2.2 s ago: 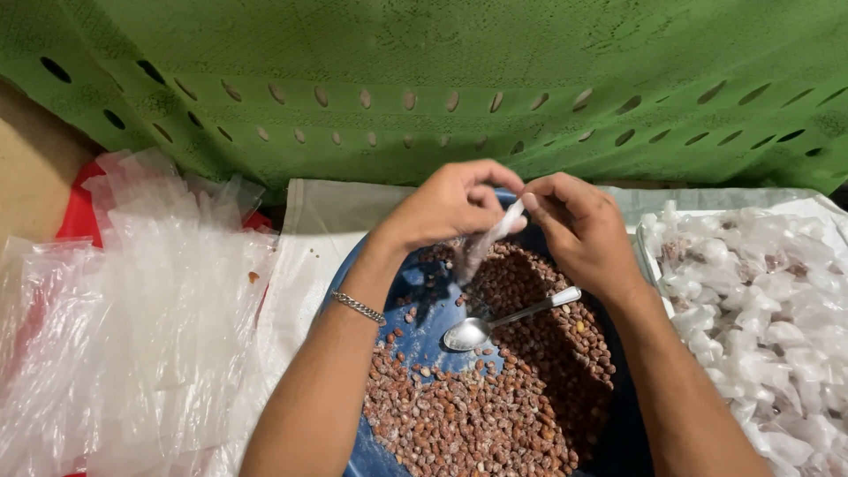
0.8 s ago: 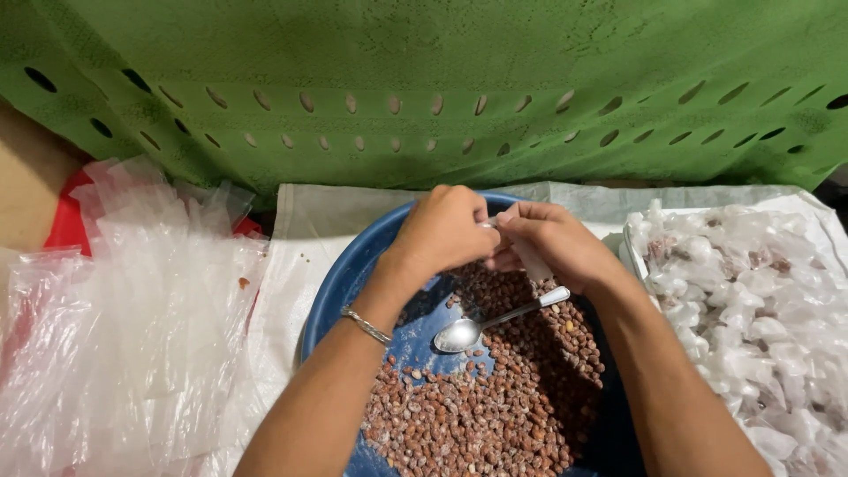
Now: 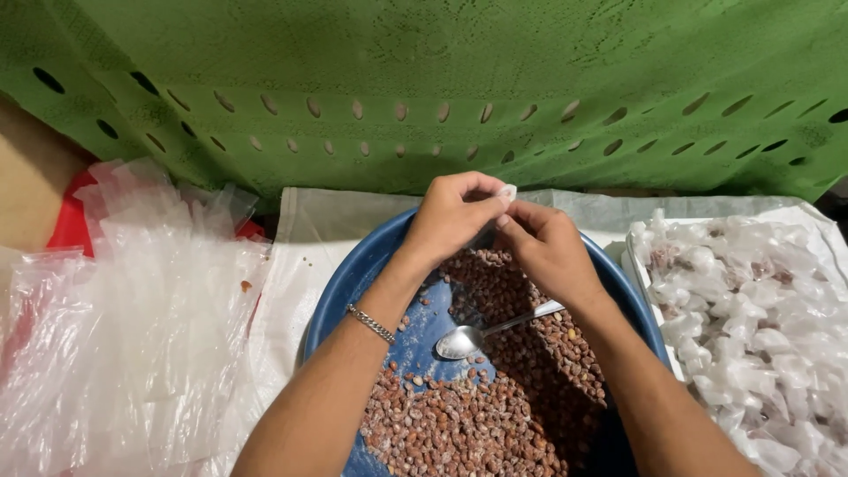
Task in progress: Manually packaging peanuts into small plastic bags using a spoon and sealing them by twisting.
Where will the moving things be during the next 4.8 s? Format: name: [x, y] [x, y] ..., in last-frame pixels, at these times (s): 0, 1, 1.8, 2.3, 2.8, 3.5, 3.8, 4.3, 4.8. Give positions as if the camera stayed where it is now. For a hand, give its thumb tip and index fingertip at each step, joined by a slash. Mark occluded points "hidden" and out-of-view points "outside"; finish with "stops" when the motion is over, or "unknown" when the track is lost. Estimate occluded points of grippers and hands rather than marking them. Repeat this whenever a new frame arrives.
small clear plastic bag: [505, 199] [477, 227] [528, 219] [529, 217] [517, 215] [726, 166] hidden hidden hidden
left hand: [505, 203]/[509, 191] [495, 212]/[502, 210] [513, 206]/[534, 183] [501, 196]/[511, 186] [480, 185]/[513, 179] [480, 202]/[495, 194] [481, 204]/[495, 196] [445, 186]/[456, 179] [208, 239]/[174, 230]
right hand: [494, 216]/[484, 228] [499, 223]/[499, 214] [521, 205]/[519, 209] [523, 209]/[510, 206] [519, 215]/[509, 200] [712, 187]/[718, 181] unknown

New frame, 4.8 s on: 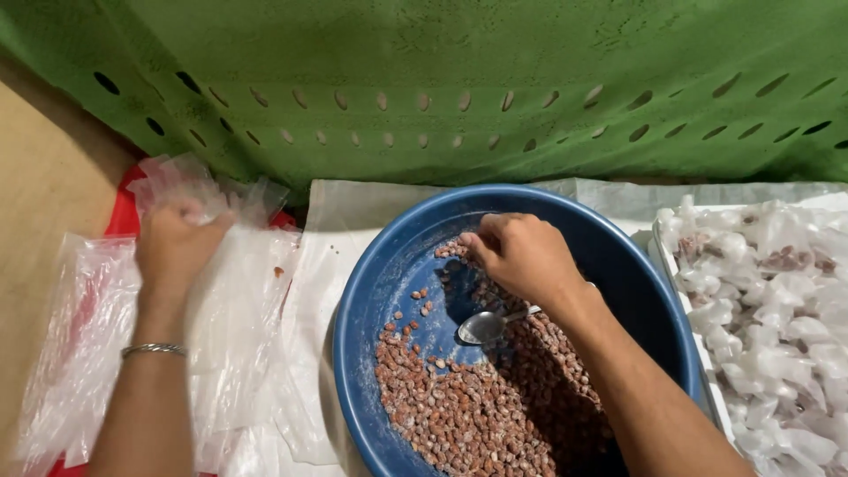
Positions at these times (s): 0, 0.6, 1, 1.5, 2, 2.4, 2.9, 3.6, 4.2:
metal spoon: [511, 317] [511, 317] [511, 317] [511, 317] [511, 317] [513, 317] [493, 308] [453, 294] [440, 334]
small clear plastic bag: hidden [388, 180] [487, 233] [525, 171] [491, 221] [481, 224] [486, 215] [464, 234] [462, 242]
left hand: [245, 225]/[215, 217] [384, 153]/[389, 149] [506, 170]/[518, 172] [549, 161]/[528, 124] [515, 143]/[518, 146] [508, 173]/[509, 175] [507, 183]/[509, 184] [507, 192]/[514, 190] [504, 206]/[507, 207]
right hand: [467, 238]/[483, 255] [483, 213]/[492, 193] [523, 217]/[505, 181] [503, 206]/[507, 242] [493, 248]/[476, 258] [534, 317]/[531, 303] [527, 310]/[524, 308] [471, 293]/[468, 291] [464, 326]/[460, 323]

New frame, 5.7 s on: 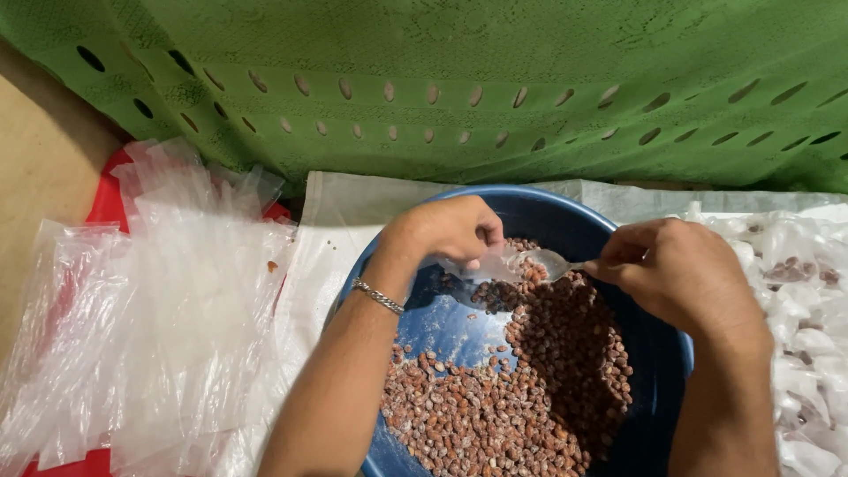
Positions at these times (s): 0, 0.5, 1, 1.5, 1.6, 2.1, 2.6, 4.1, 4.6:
metal spoon: [570, 266] [554, 245] [526, 289] [499, 317] [499, 317] [505, 315] stops
small clear plastic bag: [485, 266] [480, 272] [470, 246] [483, 228] [483, 225] [502, 201] [533, 201] [604, 169] [585, 164]
left hand: [468, 254]/[495, 261] [494, 271]/[503, 276] [478, 246]/[509, 240] [528, 203]/[530, 202] [528, 198]/[531, 196] [530, 158]/[535, 154] [543, 166]/[553, 158] [549, 207]/[551, 200] [516, 186]/[524, 181]
right hand: [588, 271]/[604, 272] [571, 251]/[582, 254] [550, 288]/[559, 289] [521, 308]/[527, 307] [523, 307]/[527, 307] [499, 246]/[515, 226] [515, 208]/[537, 194] [647, 155]/[633, 166] [651, 173]/[751, 148]

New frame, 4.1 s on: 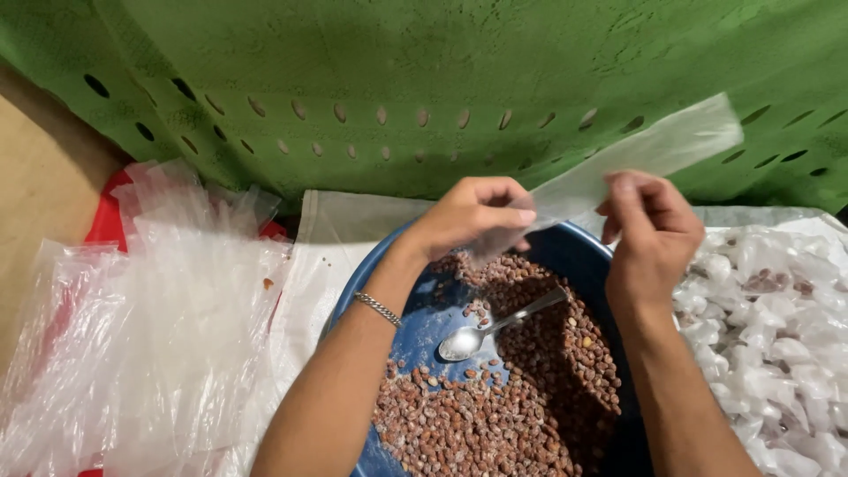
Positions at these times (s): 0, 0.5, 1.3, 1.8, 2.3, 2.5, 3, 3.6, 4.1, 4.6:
small clear plastic bag: [583, 188] [567, 184] [482, 250] [486, 244] [479, 245] [481, 243] [497, 260] [520, 271] [521, 232] [499, 245]
left hand: [533, 225]/[536, 217] [502, 205]/[509, 200] [485, 254]/[503, 235] [488, 242]/[498, 248] [477, 240]/[486, 248] [500, 231]/[504, 246] [517, 264]/[534, 234] [526, 253]/[527, 243] [514, 238]/[509, 243] [528, 228]/[526, 229]
right hand: [622, 176]/[610, 186] [624, 193]/[709, 171] [525, 266]/[521, 260] [523, 264]/[519, 264] [521, 260]/[519, 257] [529, 256]/[526, 253] [523, 235]/[515, 239] [525, 242]/[531, 267] [531, 222]/[533, 246] [512, 247]/[507, 263]

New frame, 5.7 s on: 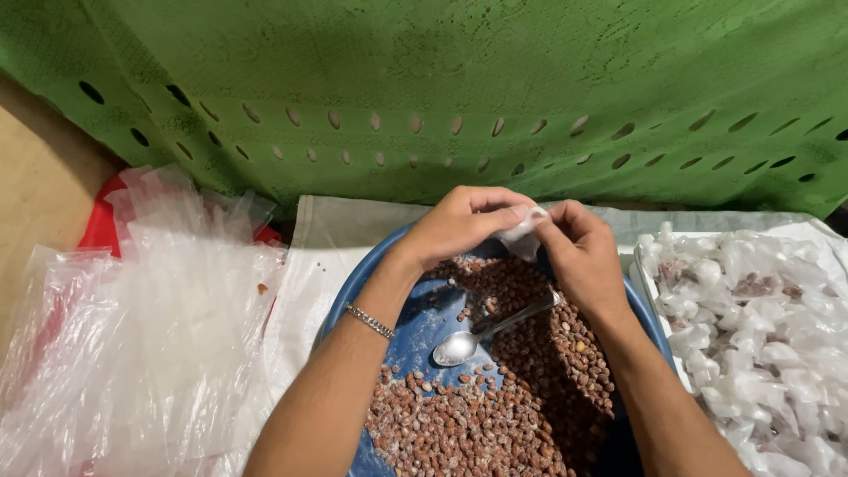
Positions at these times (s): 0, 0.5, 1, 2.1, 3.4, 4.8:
small clear plastic bag: [522, 228] [540, 245] [530, 220] [693, 190] hidden hidden
left hand: [532, 209]/[541, 205] [527, 226]/[535, 207] [506, 200]/[525, 191] [490, 205]/[503, 195] [297, 220]/[303, 201] [488, 180]/[483, 183]
right hand: [525, 216]/[527, 225] [540, 224]/[529, 228] [529, 226]/[522, 219] [684, 186]/[680, 190] [475, 298]/[470, 262] [484, 275]/[469, 239]

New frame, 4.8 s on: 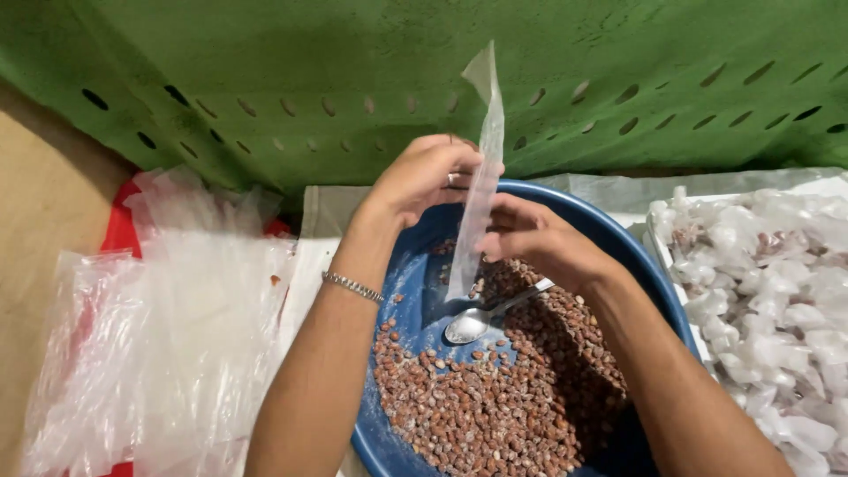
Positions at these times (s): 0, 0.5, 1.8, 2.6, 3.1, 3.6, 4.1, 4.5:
metal spoon: [498, 310] [498, 310] [443, 317] [497, 290] [567, 240] [567, 238] [557, 249] [544, 229]
small clear plastic bag: [482, 179] [468, 199] [463, 234] [458, 255] [460, 256] [467, 253] [477, 254] [474, 256]
left hand: [484, 155]/[479, 159] [493, 138]/[495, 137] [491, 202]/[497, 202] [482, 234]/[483, 236] [470, 254]/[475, 249] [464, 257]/[479, 247] [463, 259]/[485, 250] [488, 265]/[498, 258]
right hand: [486, 252]/[469, 217] [445, 245]/[452, 258] [466, 306]/[467, 307] [519, 292]/[526, 291] [585, 243]/[609, 254] [581, 242]/[604, 254] [570, 253]/[590, 256] [572, 232]/[572, 233]

